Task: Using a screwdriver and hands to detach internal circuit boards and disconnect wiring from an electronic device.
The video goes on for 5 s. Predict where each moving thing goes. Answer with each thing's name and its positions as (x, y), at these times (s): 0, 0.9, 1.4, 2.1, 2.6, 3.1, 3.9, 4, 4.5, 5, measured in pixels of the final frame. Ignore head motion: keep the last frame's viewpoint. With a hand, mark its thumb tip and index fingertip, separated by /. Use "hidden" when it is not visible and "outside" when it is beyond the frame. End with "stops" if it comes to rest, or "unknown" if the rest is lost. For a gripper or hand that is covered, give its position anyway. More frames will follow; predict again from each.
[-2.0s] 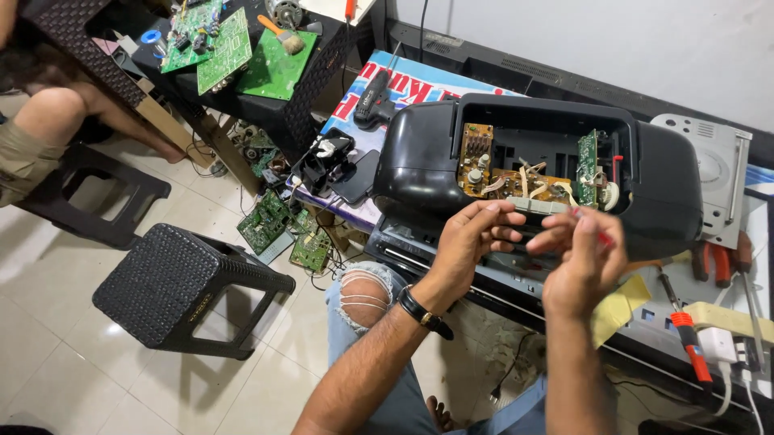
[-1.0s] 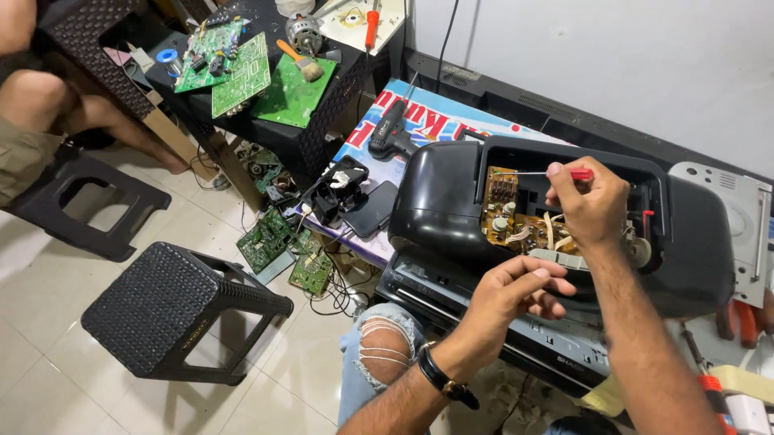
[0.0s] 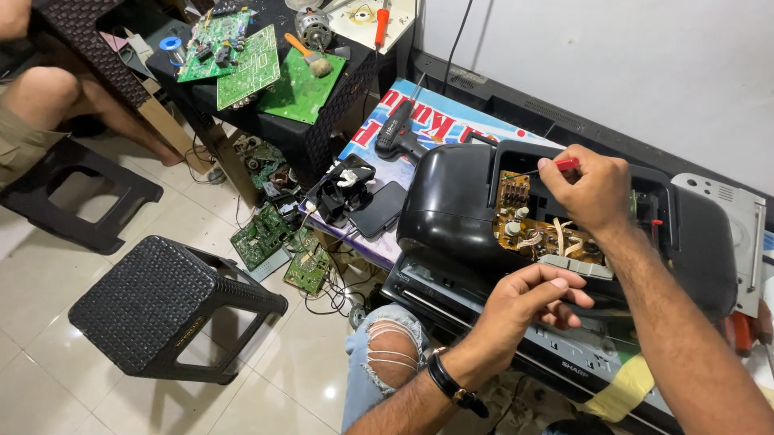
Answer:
small red-handled screwdriver: (547, 168) (544, 167) (545, 162) (540, 162) (543, 166) (611, 241) (632, 294) (632, 295) (632, 302) (632, 302)
left hand: (566, 281)/(581, 285) (570, 282)/(582, 287) (571, 283)/(584, 289) (572, 286)/(583, 292) (561, 278)/(575, 283) (517, 244)/(537, 245) (535, 259)/(541, 260) (536, 260)/(542, 262) stops
right hand: (544, 160)/(555, 177) (541, 158)/(552, 174) (541, 153)/(555, 168) (534, 153)/(550, 163) (541, 158)/(555, 167) (627, 235)/(625, 242) (642, 296)/(642, 302) (644, 297)/(642, 303) (643, 310)/(639, 310) (643, 312)/(641, 309)

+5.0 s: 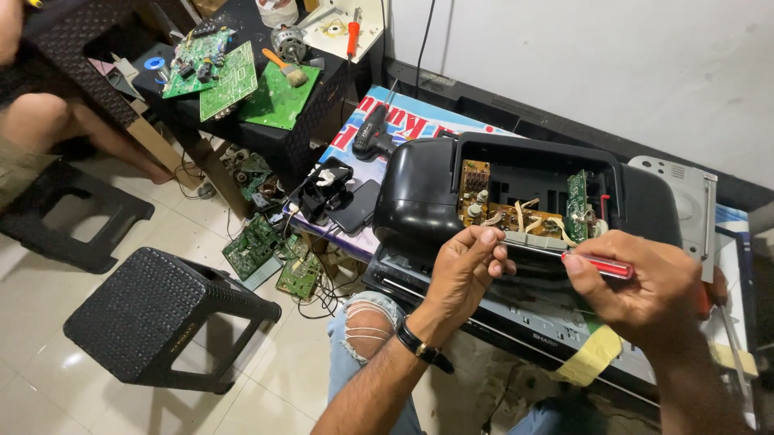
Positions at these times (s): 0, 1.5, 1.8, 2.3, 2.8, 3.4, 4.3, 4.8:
small red-handled screwdriver: (566, 256) (557, 262) (554, 272) (563, 272) (553, 270) (568, 262) (512, 143) (498, 143)
left hand: (493, 233)/(499, 236) (492, 235)/(495, 239) (495, 238)/(498, 242) (502, 241)/(506, 246) (498, 240)/(503, 244) (510, 251)/(514, 245) (538, 275)/(545, 268) (542, 274)/(548, 270)
right hand: (572, 262)/(575, 262) (566, 268)/(567, 261) (571, 271)/(562, 274) (580, 276)/(600, 255) (563, 279)/(579, 253) (580, 265)/(602, 252) (517, 136)/(534, 119) (500, 139)/(513, 123)

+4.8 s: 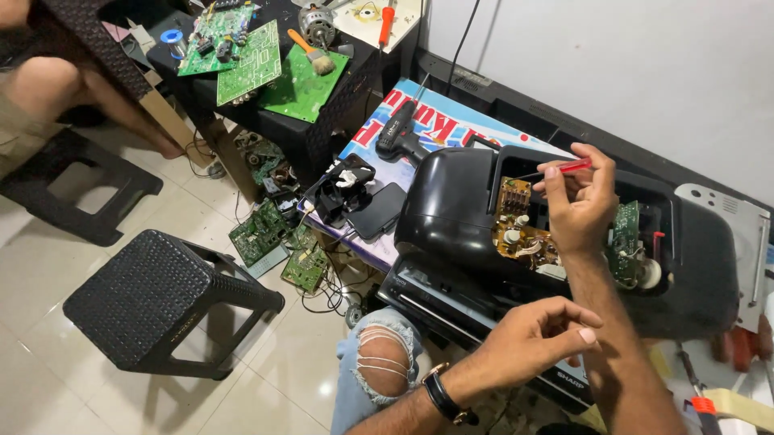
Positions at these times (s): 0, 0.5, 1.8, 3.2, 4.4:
small red-handled screwdriver: (551, 170) (550, 171) (541, 167) (591, 182) hidden
left hand: (595, 335)/(599, 327) (600, 340)/(603, 332) (605, 352)/(607, 345) (601, 340)/(599, 332) (433, 229)/(432, 219)
right hand: (554, 166)/(573, 149) (551, 168)/(570, 150) (538, 163)/(553, 135) (613, 168)/(625, 144) (660, 365)/(668, 358)

